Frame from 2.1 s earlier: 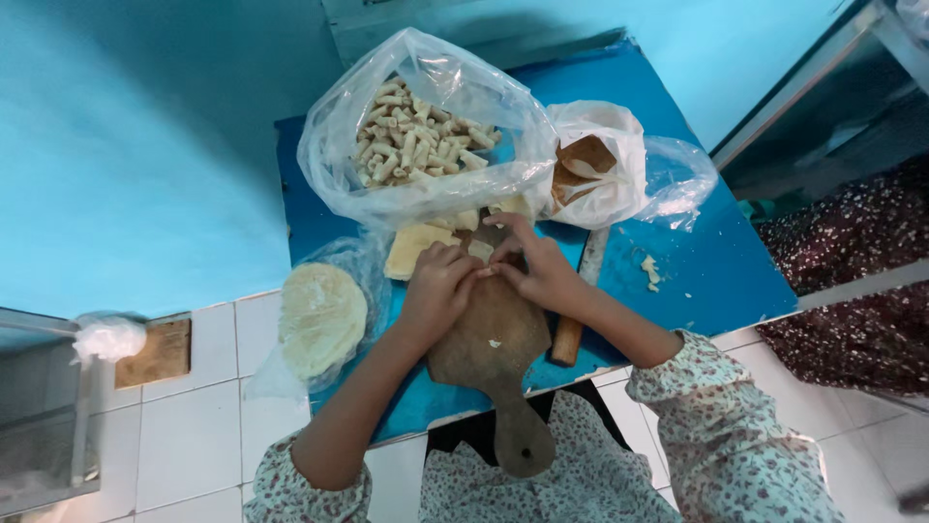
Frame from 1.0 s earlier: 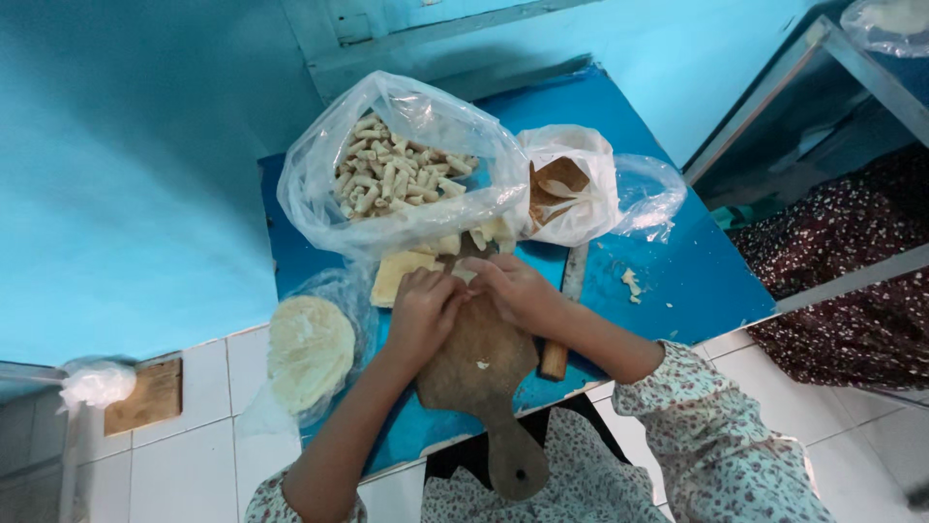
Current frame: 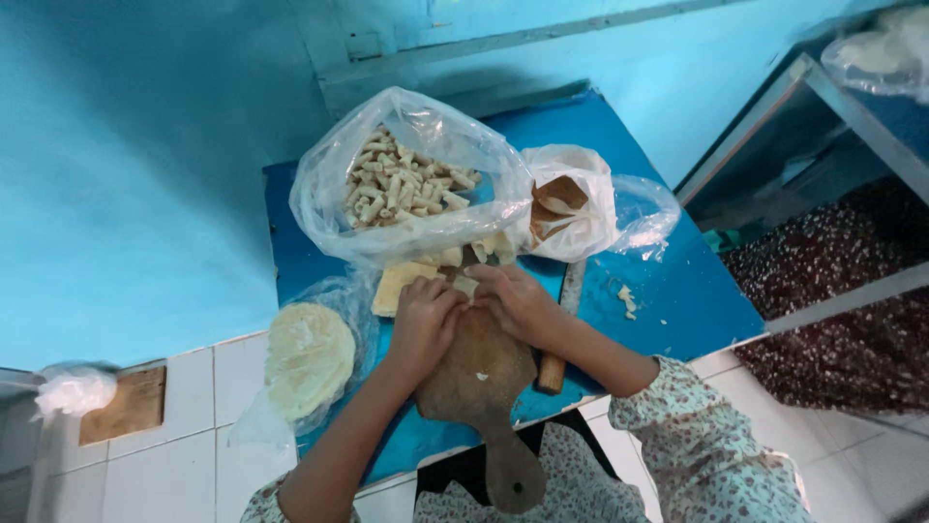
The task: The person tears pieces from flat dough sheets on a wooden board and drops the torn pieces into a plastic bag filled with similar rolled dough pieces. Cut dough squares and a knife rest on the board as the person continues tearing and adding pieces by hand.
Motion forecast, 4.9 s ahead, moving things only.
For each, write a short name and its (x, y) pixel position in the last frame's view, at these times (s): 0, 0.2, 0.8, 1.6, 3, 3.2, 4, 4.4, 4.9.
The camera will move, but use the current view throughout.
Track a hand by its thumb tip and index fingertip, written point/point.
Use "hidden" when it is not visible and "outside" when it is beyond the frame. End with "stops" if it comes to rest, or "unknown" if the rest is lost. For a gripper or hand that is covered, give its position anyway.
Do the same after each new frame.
small rolled dough wrapper: (464, 286) (467, 284) (471, 285) (472, 286) (465, 285) (467, 285) (463, 279) (468, 307) (466, 300)
left hand: (466, 306)/(468, 299) (466, 301)/(468, 290) (471, 302)/(473, 294) (472, 300)/(471, 295) (450, 294)/(455, 278) (452, 295)/(457, 278) (445, 290)/(447, 271) (448, 316)/(462, 297) (448, 314)/(457, 293)
right hand: (476, 298)/(463, 262) (476, 304)/(460, 266) (476, 300)/(462, 263) (490, 306)/(476, 280) (484, 294)/(463, 255) (489, 296)/(464, 264) (473, 281)/(459, 256) (469, 305)/(477, 254) (473, 307)/(487, 261)

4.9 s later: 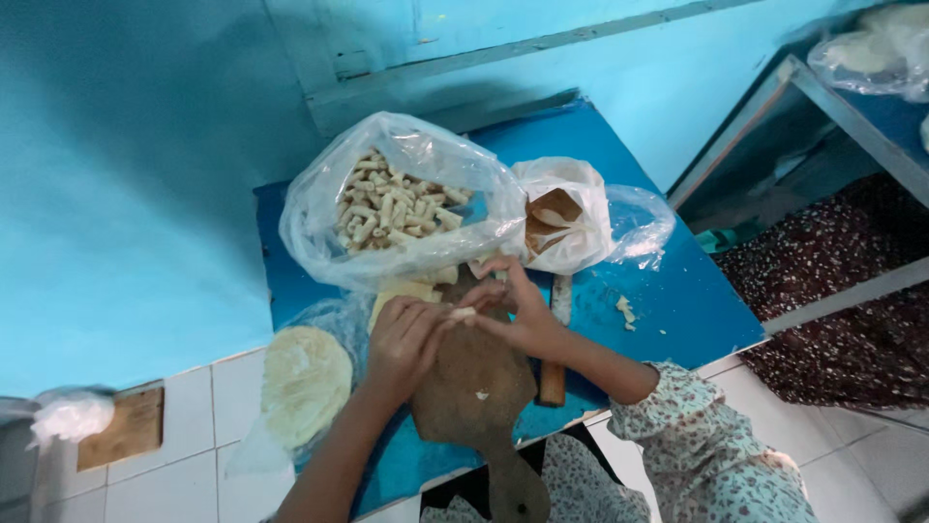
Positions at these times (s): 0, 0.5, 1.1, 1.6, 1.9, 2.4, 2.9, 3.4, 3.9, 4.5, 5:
small rolled dough wrapper: (460, 314) (445, 294) hidden hidden hidden hidden hidden hidden hidden hidden hidden
thin dough wrapper wedge: hidden hidden hidden hidden hidden hidden (467, 334) (472, 322) (491, 374) (485, 376) (474, 344)
left hand: (444, 329)/(450, 308) (430, 310)/(424, 302) (428, 322)/(429, 301) (418, 318)/(412, 303) (420, 319)/(413, 304) (407, 300)/(404, 294) (459, 332)/(459, 317) (457, 337)/(453, 319) (419, 357)/(417, 333) (398, 315)/(397, 308) (381, 300)/(379, 297)
right hand: (468, 320)/(478, 274) (478, 304)/(488, 265) (484, 305)/(490, 269) (485, 305)/(488, 273) (490, 299)/(493, 268) (491, 299)/(492, 270) (478, 336)/(475, 285) (495, 318)/(486, 283) (505, 347)/(482, 342) (486, 369)/(475, 352) (480, 334)/(458, 313)

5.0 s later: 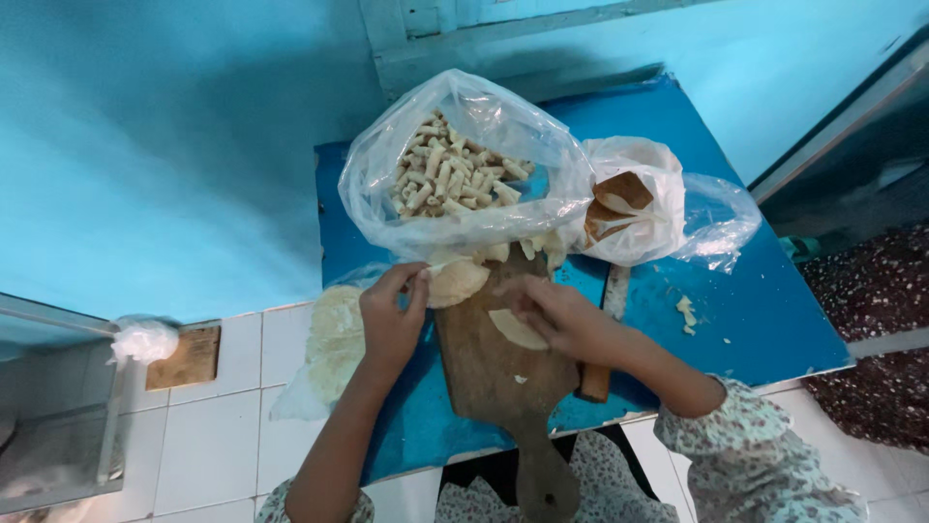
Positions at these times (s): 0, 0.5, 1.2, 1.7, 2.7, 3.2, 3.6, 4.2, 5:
thin dough wrapper wedge: (515, 328) (482, 314) (504, 296) stops
thin dough wrapper wedge: (454, 280) (482, 288) (496, 318) (513, 341) (503, 325) (493, 325) (493, 325) (498, 327) (509, 318)
left hand: (426, 272)/(425, 268) (475, 290)/(480, 281) (447, 275)/(451, 276) (499, 335)/(493, 304) (475, 348)/(479, 328) (459, 333)/(461, 321) (467, 334)/(459, 307) (478, 318)/(472, 312) (481, 317)/(470, 298)
right hand: (522, 319)/(502, 295) (504, 304)/(502, 286) (531, 315)/(531, 292) (521, 323)/(511, 288) (536, 317)/(510, 298) (512, 292)/(505, 260) (519, 288)/(513, 262) (503, 324)/(497, 277) (522, 310)/(521, 256)

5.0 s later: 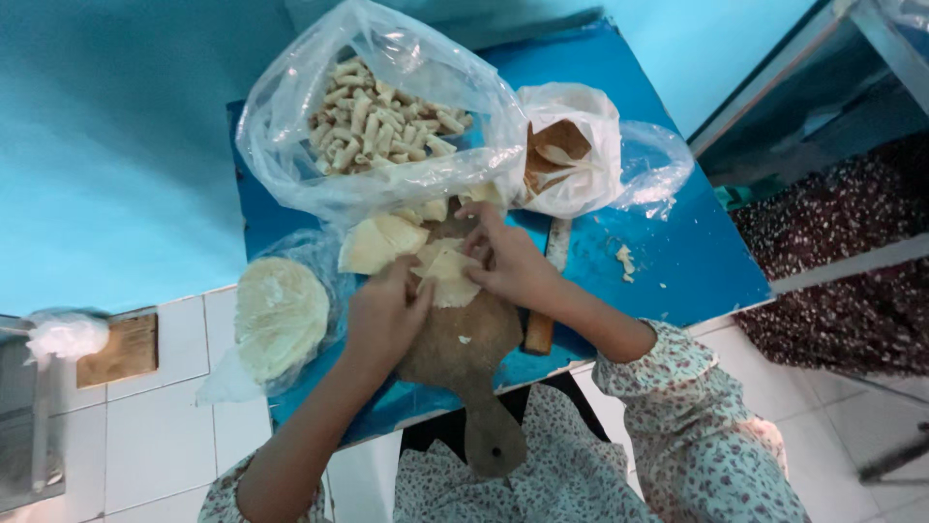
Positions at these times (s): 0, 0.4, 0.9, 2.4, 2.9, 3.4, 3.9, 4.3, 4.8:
thin dough wrapper wedge: hidden hidden (446, 289) (462, 298) (452, 292) stops
thin dough wrapper wedge: hidden hidden hidden hidden (401, 232) (389, 229) (434, 274) (440, 289) (439, 276)
left hand: (426, 281)/(414, 262) (357, 257)/(345, 251) (423, 294)/(419, 279) (434, 324)/(436, 312) (395, 259)/(392, 237) (376, 223)/(369, 216) (415, 248)/(422, 246) (426, 279)/(431, 274) (406, 280)/(398, 278)
right hand: (468, 271)/(463, 215) (464, 253)/(467, 214) (456, 295)/(438, 237) (456, 255)/(451, 228) (495, 214)/(491, 199) (484, 223)/(481, 211) (447, 279)/(445, 215) (449, 288)/(439, 262) (433, 277)/(426, 215)

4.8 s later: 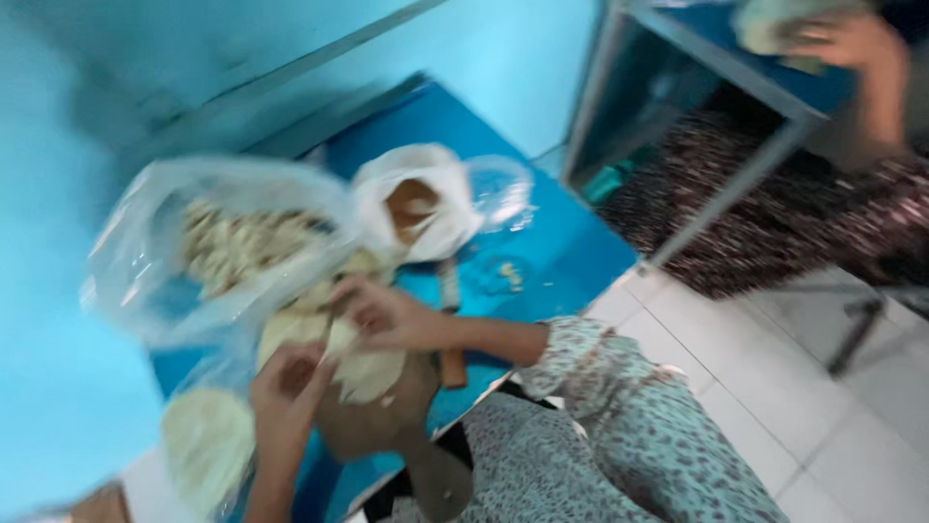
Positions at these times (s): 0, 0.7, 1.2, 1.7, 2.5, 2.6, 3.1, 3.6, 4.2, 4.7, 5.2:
thin dough wrapper wedge: (353, 349) (383, 375) stops
thin lacy dough wrapper wedge: hidden hidden hidden (371, 363) (384, 381) stops
thin lacy dough wrapper wedge: hidden hidden hidden hidden hidden hidden (298, 331) (340, 354) (396, 398) stops
left hand: (331, 362)/(322, 363) (369, 376)/(353, 350) (324, 366)/(309, 359) (384, 358)/(372, 349) (387, 389)/(370, 372) (353, 368)/(339, 359) (311, 350)/(301, 342) (342, 350)/(340, 347) (398, 412)/(382, 370) (336, 368)/(323, 348) (305, 357)/(304, 346)
right hand: (350, 351)/(324, 299) (404, 371)/(366, 330) (399, 351)/(361, 322) (398, 338)/(374, 299) (412, 369)/(380, 331) (407, 359)/(377, 322) (403, 353)/(376, 318) (390, 355)/(368, 306) (422, 394)/(386, 355) (401, 371)/(386, 330) (386, 338)/(373, 322)

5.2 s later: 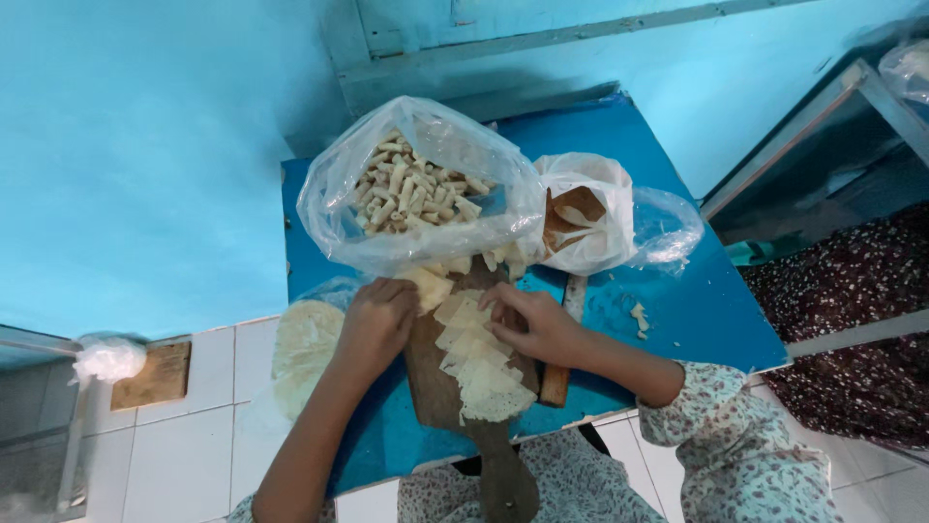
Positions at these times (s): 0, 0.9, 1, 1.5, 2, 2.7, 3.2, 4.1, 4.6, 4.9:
left hand: (411, 313)/(414, 302) (413, 306)/(412, 297) (412, 304)/(409, 297) (417, 313)/(415, 303) (420, 313)/(416, 305) (490, 433)/(484, 395) (492, 434)/(483, 398) (495, 418)/(473, 373) stops
right hand: (490, 328)/(484, 308) (500, 314)/(496, 292) (506, 310)/(503, 287) (671, 341)/(642, 304) (690, 335)/(652, 309) (522, 389)/(483, 368) (525, 380)/(496, 349) (517, 369)/(483, 343) (517, 375)/(479, 352) (530, 360)/(492, 327)

